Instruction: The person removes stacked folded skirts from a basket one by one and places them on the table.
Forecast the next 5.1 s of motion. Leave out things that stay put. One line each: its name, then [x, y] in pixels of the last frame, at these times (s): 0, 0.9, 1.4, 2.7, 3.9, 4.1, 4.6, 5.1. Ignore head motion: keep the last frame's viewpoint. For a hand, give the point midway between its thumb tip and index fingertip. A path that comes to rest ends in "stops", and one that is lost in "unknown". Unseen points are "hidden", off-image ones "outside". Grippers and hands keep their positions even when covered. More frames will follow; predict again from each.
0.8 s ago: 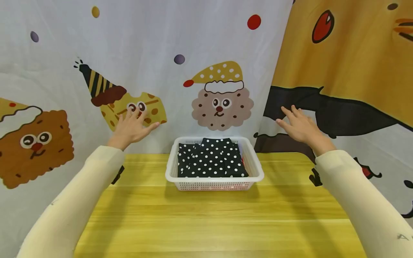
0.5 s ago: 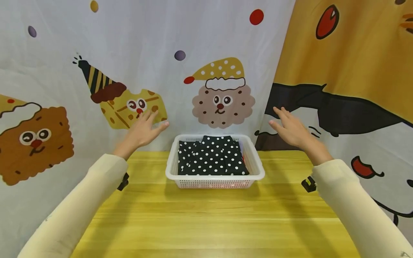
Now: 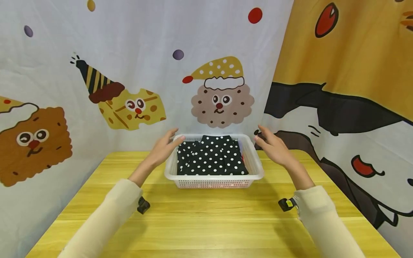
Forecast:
black polka-dot skirt: [212, 158] [213, 157] [213, 157] [212, 149] [154, 148] [145, 148] [131, 155] [119, 163]
left hand: [181, 132] [189, 148] [192, 148] [189, 147] [130, 147] [121, 147] [107, 151] [95, 158]
right hand: [258, 131] [239, 148] [237, 151] [235, 143] [185, 145] [176, 146] [162, 155] [146, 166]

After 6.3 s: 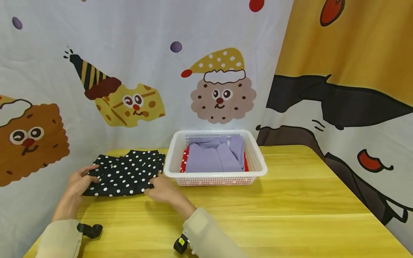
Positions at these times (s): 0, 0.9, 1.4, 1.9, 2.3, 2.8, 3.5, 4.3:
left hand: [96, 173] [121, 142] [165, 137] [183, 140] [189, 144] [195, 152] [201, 151] [202, 155]
right hand: [147, 186] [197, 156] [233, 142] [242, 141] [243, 142] [238, 149] [233, 155] [232, 156]

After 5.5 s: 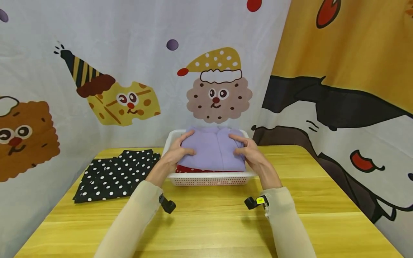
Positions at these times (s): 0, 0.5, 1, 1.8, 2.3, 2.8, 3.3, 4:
lavender skirt: [212, 150] [212, 147] [211, 156] [217, 173] [218, 176] [220, 182] [220, 191] [223, 211]
left hand: [196, 142] [192, 140] [189, 149] [190, 160] [191, 163] [193, 167] [195, 173] [196, 196]
right hand: [232, 145] [234, 140] [234, 146] [240, 160] [241, 163] [240, 163] [239, 171] [242, 194]

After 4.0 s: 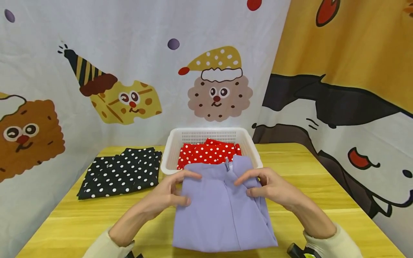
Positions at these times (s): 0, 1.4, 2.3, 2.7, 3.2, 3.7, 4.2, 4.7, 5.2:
lavender skirt: [223, 206] [217, 227] stops
left hand: [197, 192] [190, 212] [185, 216] [185, 218] [181, 198] [181, 171] [190, 144] [190, 141] [194, 145]
right hand: [242, 190] [239, 212] [245, 215] [245, 215] [247, 201] [241, 174] [230, 146] [234, 144] [229, 149]

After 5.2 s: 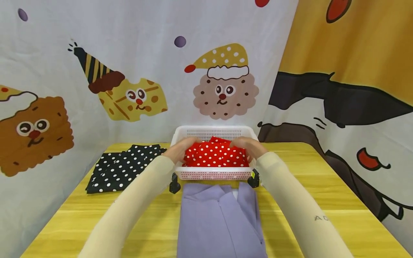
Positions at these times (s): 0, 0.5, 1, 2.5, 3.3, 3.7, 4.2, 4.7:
red polka-dot skirt: [216, 155] [217, 155] [216, 154] [217, 147] [230, 147] [242, 149] [253, 150] [253, 150]
left hand: [199, 142] [202, 147] [203, 149] [196, 141] [208, 142] [217, 147] [224, 151] [223, 151]
right hand: [234, 147] [234, 150] [234, 155] [237, 136] [256, 137] [266, 137] [280, 137] [279, 137]

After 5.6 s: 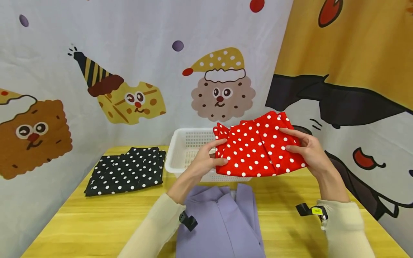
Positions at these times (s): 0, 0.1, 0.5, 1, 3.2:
red polka-dot skirt: [257, 147] [260, 146] [276, 145] [289, 147] [297, 166]
left hand: [229, 150] [232, 149] [248, 147] [265, 150] [299, 170]
right hand: [283, 136] [287, 136] [303, 136] [319, 140] [318, 147]

